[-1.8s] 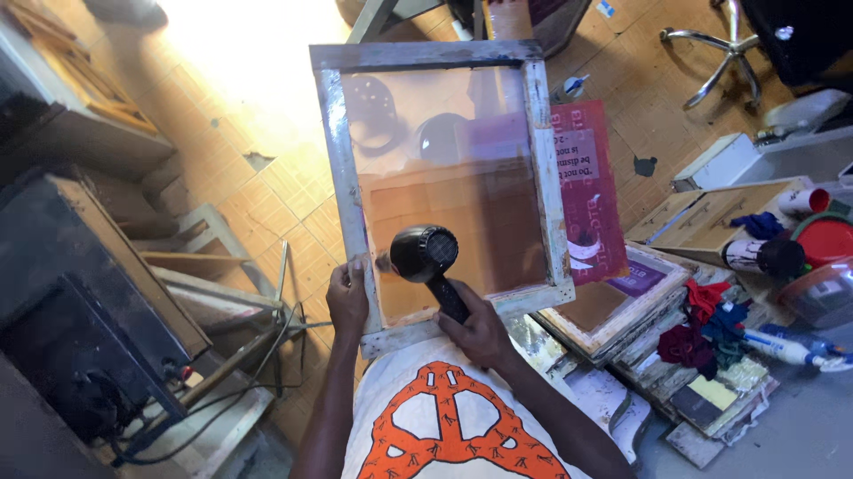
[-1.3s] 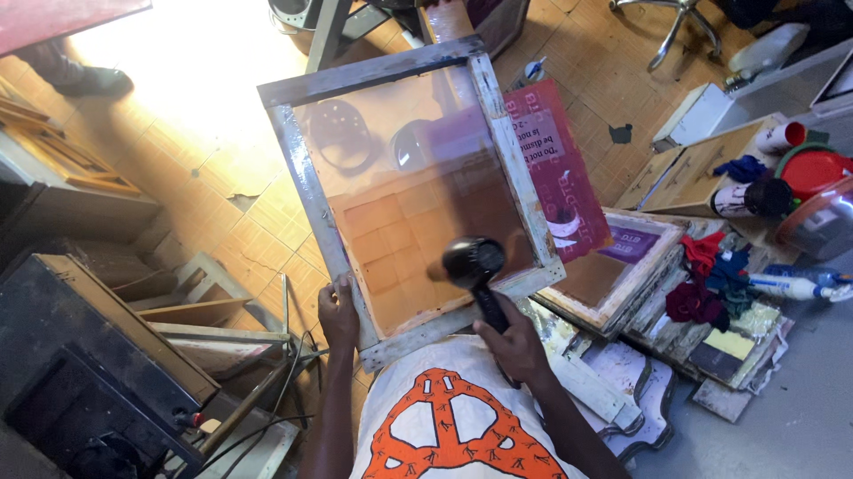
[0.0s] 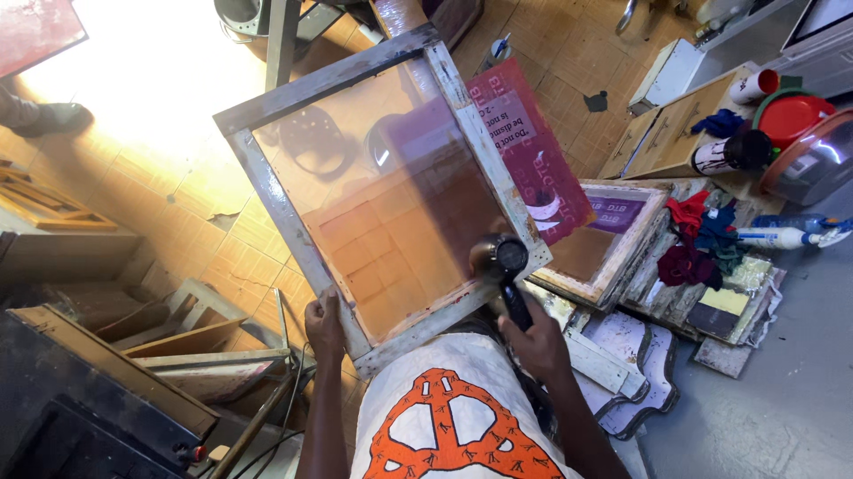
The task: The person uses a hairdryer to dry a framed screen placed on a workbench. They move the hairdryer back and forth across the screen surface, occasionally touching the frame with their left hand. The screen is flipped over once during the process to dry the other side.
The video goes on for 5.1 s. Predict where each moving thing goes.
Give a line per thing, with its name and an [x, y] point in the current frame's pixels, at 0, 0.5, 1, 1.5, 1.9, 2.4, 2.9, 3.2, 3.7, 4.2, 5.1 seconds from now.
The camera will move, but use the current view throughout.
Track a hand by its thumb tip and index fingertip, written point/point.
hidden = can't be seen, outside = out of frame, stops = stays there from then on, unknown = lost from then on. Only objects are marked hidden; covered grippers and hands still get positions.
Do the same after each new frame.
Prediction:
wooden-framed printing screen with orange coating: [384, 197] [388, 196] [392, 199] [380, 201] [376, 212] [337, 181] [399, 200] [393, 218] [376, 217] [414, 203] [414, 203]
black hairdryer: [503, 263] [425, 260] [390, 263] [504, 213] [481, 192] [630, 212] [740, 306] [590, 235] [408, 239] [383, 253] [369, 297]
left hand: [332, 291]/[331, 302] [336, 294]/[335, 306] [346, 289]/[339, 304] [348, 296]/[326, 302] [338, 299]/[314, 297] [270, 302]/[232, 300] [364, 312]/[382, 285] [367, 338]/[394, 312] [380, 329]/[381, 302] [366, 323]/[369, 303] [350, 319]/[333, 300]
right hand: [505, 317]/[511, 295] [449, 311]/[445, 282] [425, 313]/[414, 283] [511, 274]/[521, 247] [488, 253]/[493, 232] [585, 296]/[603, 264] [678, 383]/[664, 379] [571, 316]/[572, 278] [429, 292]/[427, 262] [410, 303]/[404, 271] [407, 344]/[397, 313]

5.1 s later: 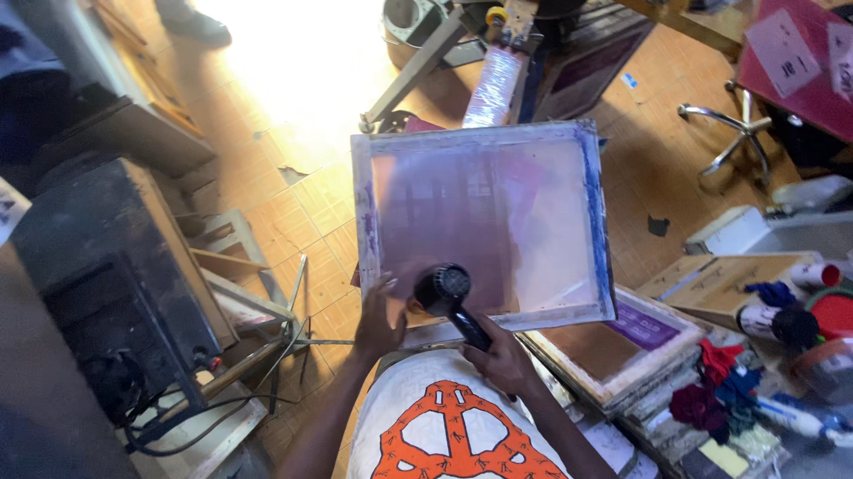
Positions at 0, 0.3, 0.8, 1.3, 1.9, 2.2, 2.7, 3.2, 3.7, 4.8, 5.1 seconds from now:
black hairdryer: [444, 293] [521, 289] [560, 270] [554, 225] [563, 180] [551, 160] [485, 157] [426, 162] [440, 216] [537, 224] [567, 218]
left hand: [403, 306]/[397, 282] [467, 309]/[457, 263] [484, 314]/[467, 261] [484, 292]/[464, 253] [504, 236]/[465, 205] [486, 244]/[461, 216] [486, 293]/[468, 262] [491, 317]/[474, 283] [485, 324]/[469, 295] [469, 250]/[441, 217] [461, 233]/[430, 204]
right hand: [462, 349]/[461, 319] [517, 345]/[526, 316] [546, 322]/[552, 301] [546, 275]/[555, 253] [557, 230]/[562, 211] [551, 211]/[560, 188] [492, 210]/[497, 182] [442, 216]/[445, 188] [453, 270]/[456, 242] [528, 278]/[540, 256] [557, 271]/[565, 250]

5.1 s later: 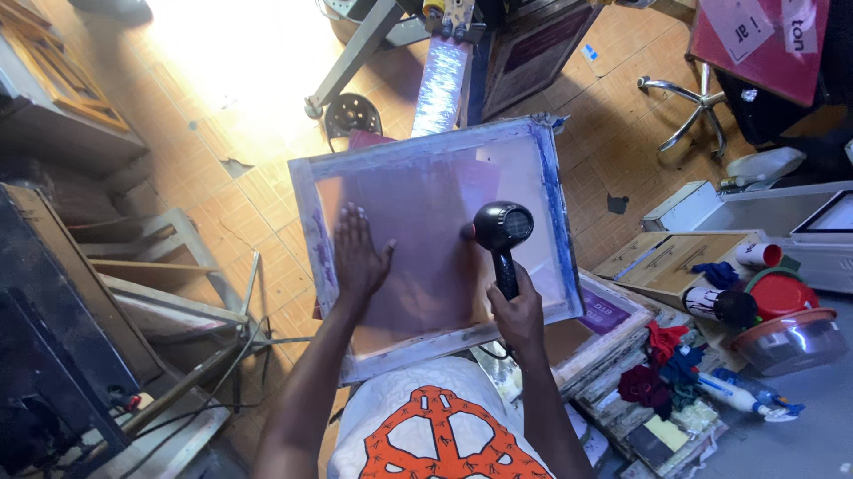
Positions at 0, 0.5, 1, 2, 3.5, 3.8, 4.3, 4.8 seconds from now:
black hairdryer: [501, 230] [467, 170] [348, 206] [481, 333] [613, 389] [628, 426] [670, 442] [630, 427]
left hand: [399, 244]/[365, 214] [406, 281]/[364, 256] [395, 326]/[379, 316] [405, 316]/[397, 319] [517, 336]/[520, 316] [599, 416]/[588, 415] [662, 466]/[647, 439] [610, 422]/[607, 410]
right hand: [491, 287]/[501, 263] [468, 224]/[482, 194] [377, 255]/[380, 231] [468, 393]/[476, 364] [582, 425]/[575, 433] [593, 424]/[584, 427] [631, 437]/[618, 425] [591, 404]/[577, 401]

